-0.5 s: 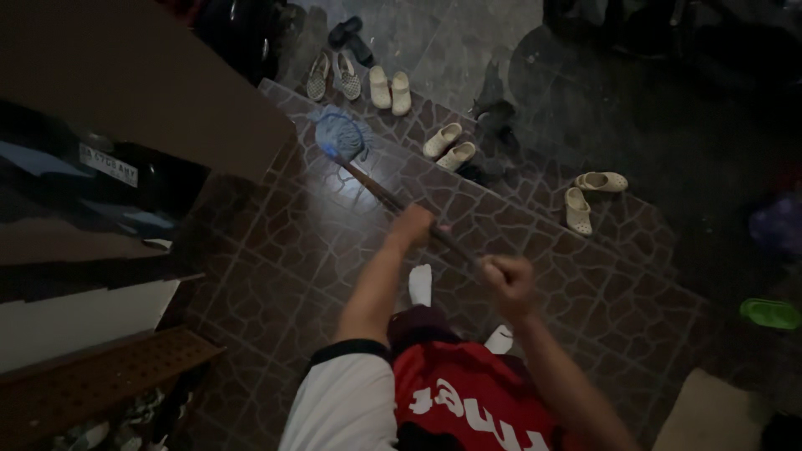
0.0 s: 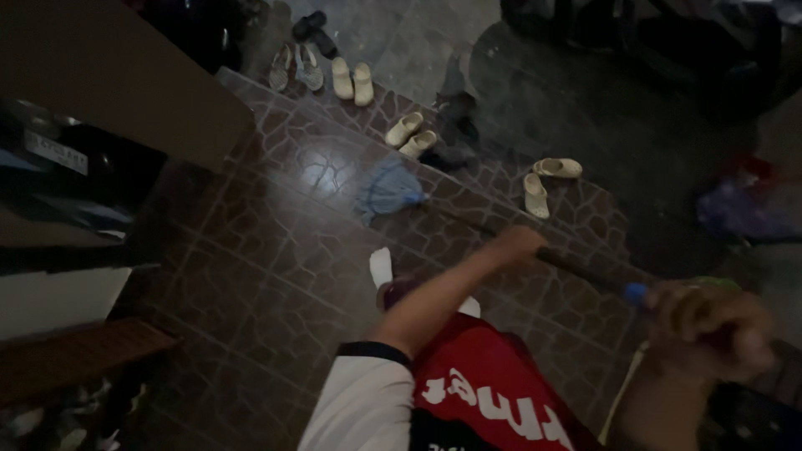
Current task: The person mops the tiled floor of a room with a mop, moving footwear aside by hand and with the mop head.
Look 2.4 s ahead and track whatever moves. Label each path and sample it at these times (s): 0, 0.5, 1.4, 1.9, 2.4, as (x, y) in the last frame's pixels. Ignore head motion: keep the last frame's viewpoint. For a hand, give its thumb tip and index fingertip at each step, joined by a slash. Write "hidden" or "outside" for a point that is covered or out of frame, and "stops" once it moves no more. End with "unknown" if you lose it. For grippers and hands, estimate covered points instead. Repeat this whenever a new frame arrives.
mop with blue head and dark handle: (486, 231) (499, 241) (260, 154) (359, 174) (525, 270)
left hand: (538, 261)/(539, 256) (562, 254)/(557, 255) (317, 178)/(315, 178) (430, 208)/(431, 185) (585, 305)/(581, 299)
right hand: (756, 341)/(701, 330) (771, 286)/(748, 288) (330, 178)/(339, 184) (510, 190)/(499, 222) outside/(773, 382)

